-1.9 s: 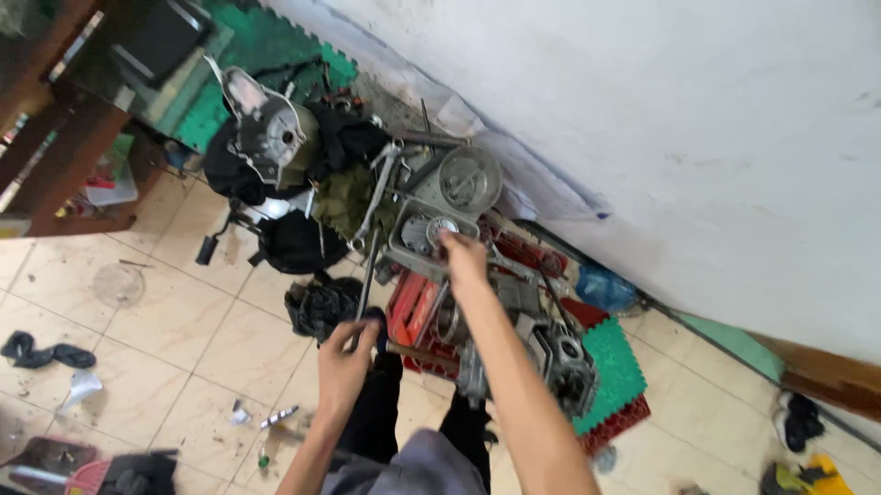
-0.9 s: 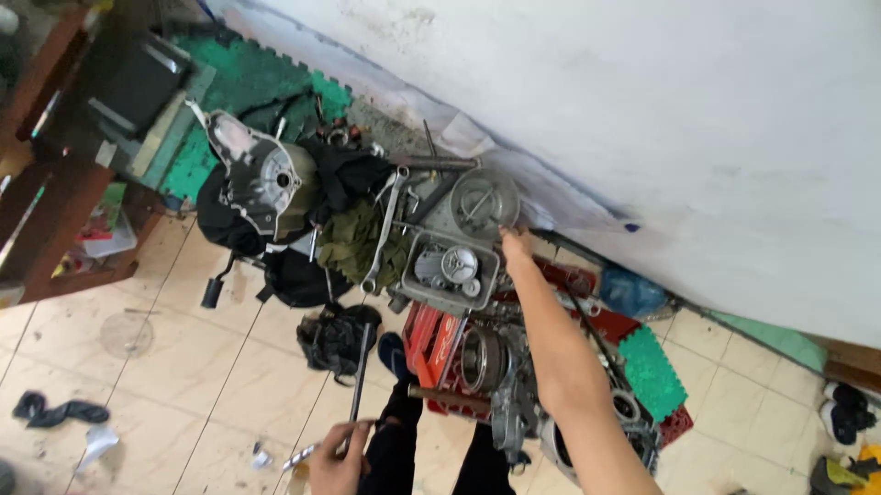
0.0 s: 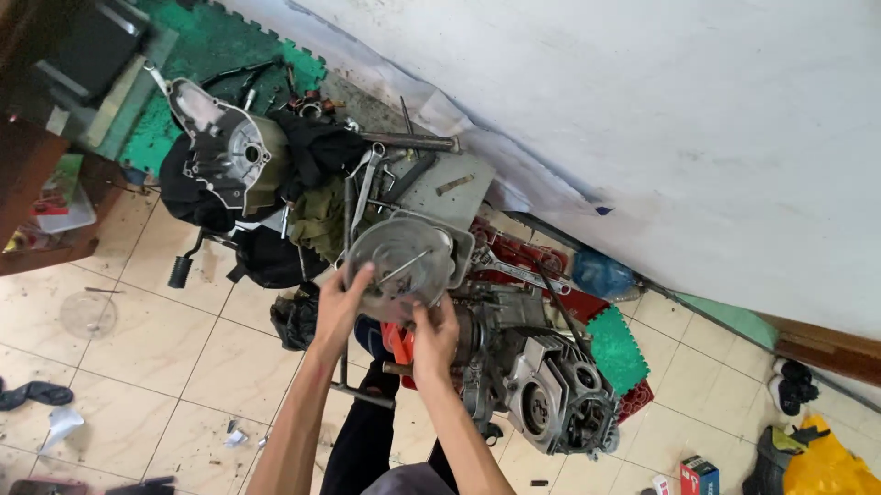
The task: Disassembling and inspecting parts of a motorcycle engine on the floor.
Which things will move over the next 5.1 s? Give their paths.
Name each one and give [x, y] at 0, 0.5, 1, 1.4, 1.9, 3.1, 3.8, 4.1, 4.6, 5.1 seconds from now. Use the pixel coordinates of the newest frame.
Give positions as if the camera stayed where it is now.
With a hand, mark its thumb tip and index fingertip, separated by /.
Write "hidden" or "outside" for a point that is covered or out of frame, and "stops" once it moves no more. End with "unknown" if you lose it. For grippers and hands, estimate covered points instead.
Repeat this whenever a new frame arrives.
black T-handle socket wrench: [347, 323] [312, 326] [321, 378] [319, 363] [334, 367] [316, 364] [274, 343] [303, 389] [311, 377] [315, 383]
round clear plastic bowl with bolts: [399, 268] [361, 312] [371, 368] [372, 355] [384, 363] [368, 362] [402, 279] [424, 261] [420, 258] [432, 258]
rectangular plastic tub with engine parts: [443, 243] [431, 243] [429, 248] [431, 246] [445, 231] [473, 193] stops
left hand: [368, 269]/[372, 268] [321, 309]/[334, 315] [336, 364]/[347, 361] [340, 348]/[349, 344] [353, 356]/[362, 353] [335, 357]/[342, 355] [295, 335]/[303, 325] [317, 379]/[328, 373] [327, 367]/[337, 362] [330, 378]/[341, 373]
right hand: [420, 302]/[430, 284] [418, 290]/[443, 236] [437, 283]/[432, 237] [442, 277]/[436, 258] [458, 258]/[453, 244] [409, 244]/[407, 238] [412, 304]/[410, 297] [418, 289]/[426, 280] [426, 283]/[439, 278] [438, 273]/[441, 276]

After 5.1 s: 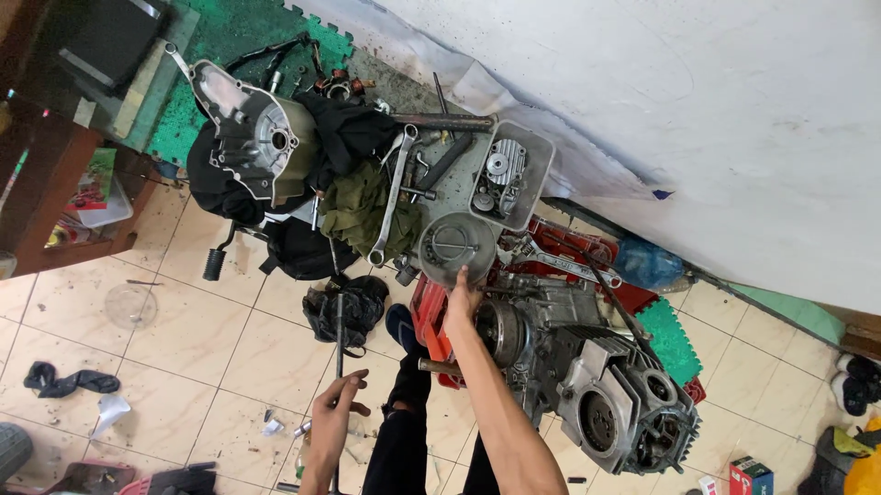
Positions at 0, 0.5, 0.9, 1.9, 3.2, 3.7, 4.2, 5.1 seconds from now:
black T-handle socket wrench: [339, 385] [368, 388] [470, 437] [732, 449] [730, 449] [735, 443] [749, 448] [743, 445]
left hand: [354, 379]/[366, 373] [380, 386]/[396, 380] [495, 475]/[506, 462] [614, 484]/[598, 486] [640, 455]/[630, 441] [684, 465]/[680, 461] [748, 464]/[734, 436] [700, 462]/[682, 458]
right hand: [463, 266]/[465, 268] [407, 398]/[396, 393] [486, 475]/[471, 444] [766, 467]/[760, 459] [742, 440]/[751, 454] [747, 456]/[745, 444] [756, 454]/[769, 449] [764, 456]/[763, 440]

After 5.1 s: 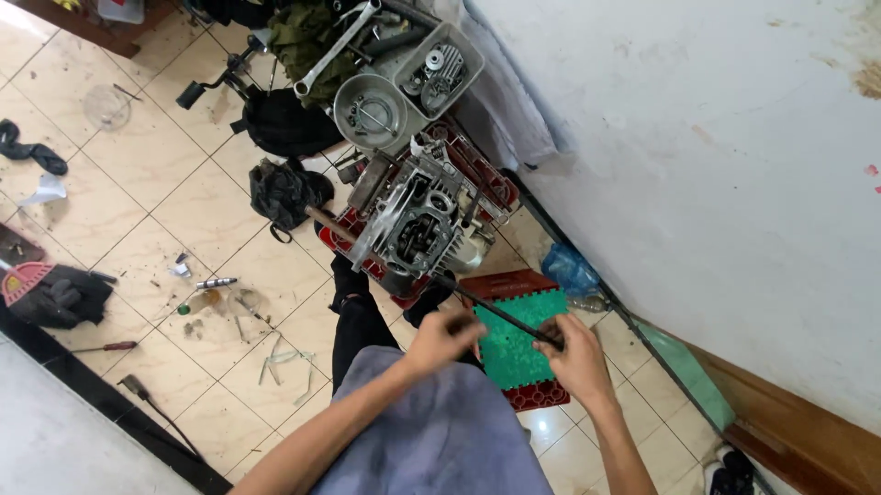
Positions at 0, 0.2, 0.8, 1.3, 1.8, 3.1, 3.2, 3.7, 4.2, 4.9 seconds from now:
left hand: [485, 338]/[474, 333] [454, 292]/[461, 284] [445, 263]/[455, 256] [439, 309]/[463, 299] [488, 324]/[489, 332] [468, 301]/[479, 296] [467, 299]/[479, 295] [460, 292]/[473, 286] [463, 300]/[477, 299] [493, 298]/[503, 295]
right hand: [536, 341]/[542, 329] [526, 339]/[531, 324] [529, 331]/[529, 320] [529, 334]/[529, 325] [524, 335]/[524, 324] [528, 351]/[527, 335] [526, 354]/[536, 335] [546, 355]/[524, 335] [542, 374]/[540, 337] [554, 367]/[538, 331]

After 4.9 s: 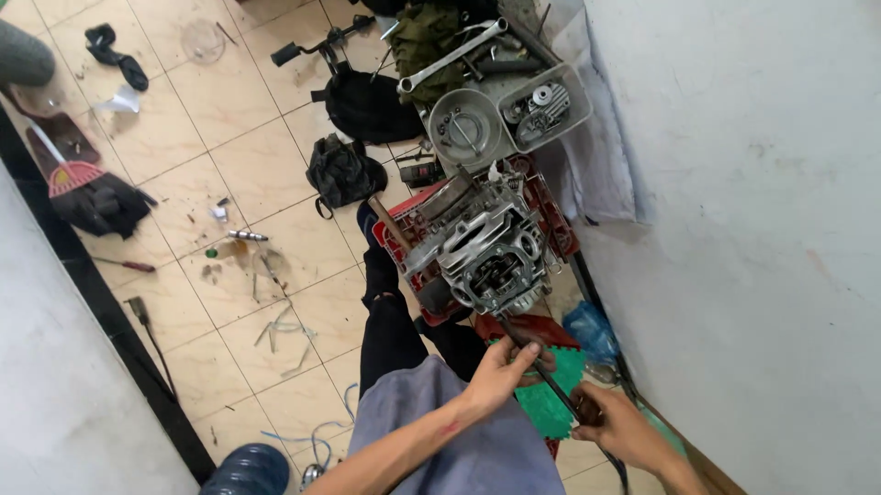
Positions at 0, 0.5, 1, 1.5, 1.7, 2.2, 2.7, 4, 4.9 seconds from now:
black T-handle socket wrench: [557, 391] [551, 386] [537, 386] [538, 389] [540, 386] [546, 402] [546, 390] [541, 382] [532, 385]
left hand: [532, 345]/[539, 346] [521, 342]/[530, 335] [505, 340]/[516, 330] [503, 318]/[512, 324] [508, 327]/[507, 334] [516, 361]/[521, 325] [479, 335]/[510, 313] [463, 345]/[470, 327] [488, 302]/[494, 293]
right hand: [572, 433]/[563, 392] [573, 425]/[556, 413] [551, 419]/[541, 387] [542, 431]/[545, 400] [542, 423]/[552, 414] [563, 429]/[547, 406] [562, 432]/[557, 410] [556, 412]/[551, 390] [540, 415]/[540, 393]

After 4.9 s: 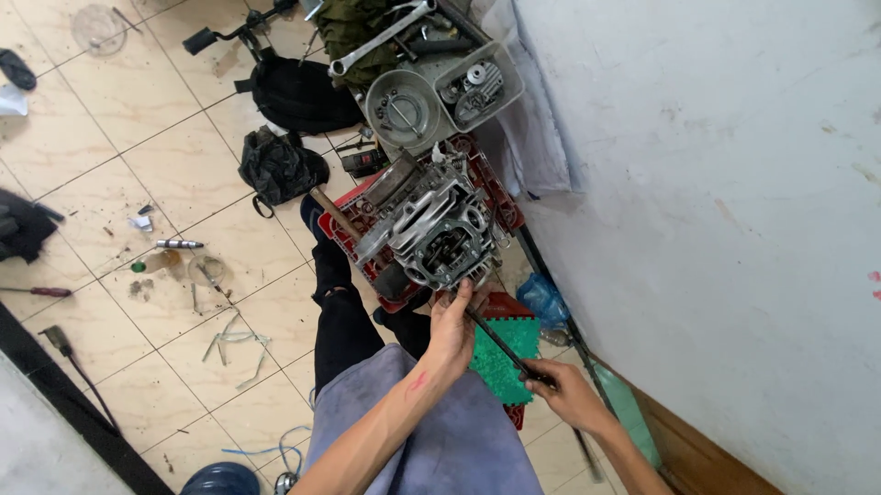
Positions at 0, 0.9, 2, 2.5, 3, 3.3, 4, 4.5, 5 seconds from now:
black T-handle socket wrench: [515, 359] [513, 345] [531, 373] [545, 394] [540, 389] [450, 308] [375, 250] [299, 277] [327, 187]
small finned aluminium cylinder head cover: [476, 274] [476, 274] [481, 284] [505, 319] [476, 331] [381, 258] [312, 170] [270, 127] [250, 9]
dark blue-green gasket: hidden hidden hidden [498, 315] [467, 333] [374, 267] [312, 186] [273, 146] [254, 29]
left hand: [464, 282]/[470, 272] [425, 272]/[480, 270] [456, 297]/[472, 293] [480, 329]/[504, 308] [474, 366]/[488, 291] [360, 289]/[408, 221] [275, 146]/[359, 105] [230, 85]/[319, 67] [226, 26]/[310, 35]
right hand: [525, 386]/[523, 365] [512, 359]/[508, 345] [464, 303]/[472, 311] [492, 349]/[491, 350] [490, 383]/[479, 374] [376, 329]/[375, 287] [294, 269]/[325, 286] [285, 243]/[311, 228] [390, 172]/[402, 182]

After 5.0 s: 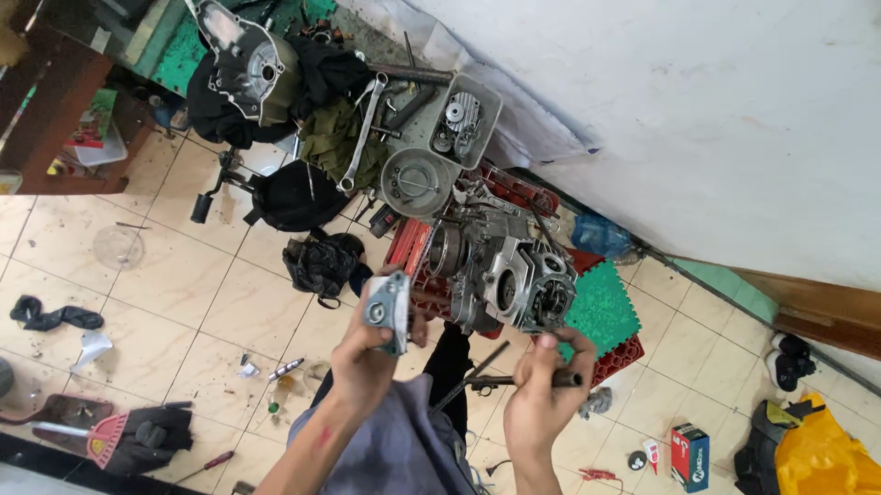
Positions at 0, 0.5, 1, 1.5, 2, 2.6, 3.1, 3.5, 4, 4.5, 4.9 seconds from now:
black T-handle socket wrench: [509, 381] [498, 347] [427, 332] [344, 312] [357, 297] [415, 303] [427, 298] [440, 292] [421, 340] [410, 346] [386, 333]
small finned aluminium cylinder head cover: [387, 311] [416, 334] [399, 332] [328, 326] [337, 310] [429, 297] [427, 307] [436, 311] [441, 344] [443, 348] [394, 327]
dark blue-green gasket: [383, 311] [412, 333] [396, 331] [325, 325] [332, 309] [428, 300] [426, 310] [433, 315] [435, 350] [442, 361] [427, 340]
left hand: [384, 338]/[403, 271] [407, 365]/[431, 286] [388, 359]/[416, 285] [332, 349]/[320, 286] [337, 329]/[335, 264] [395, 297]/[420, 260] [403, 322]/[411, 272] [403, 314]/[427, 273] [410, 328]/[446, 297] [420, 341]/[452, 297] [370, 302]/[399, 289]
right hand: [546, 342]/[552, 336] [570, 314]/[572, 313] [488, 270]/[482, 270] [444, 201]/[443, 200] [422, 233]/[417, 233] [423, 331]/[447, 305] [431, 337]/[443, 320] [445, 330]/[451, 322] [463, 338]/[464, 318] [453, 349]/[459, 328] [449, 333]/[450, 328]

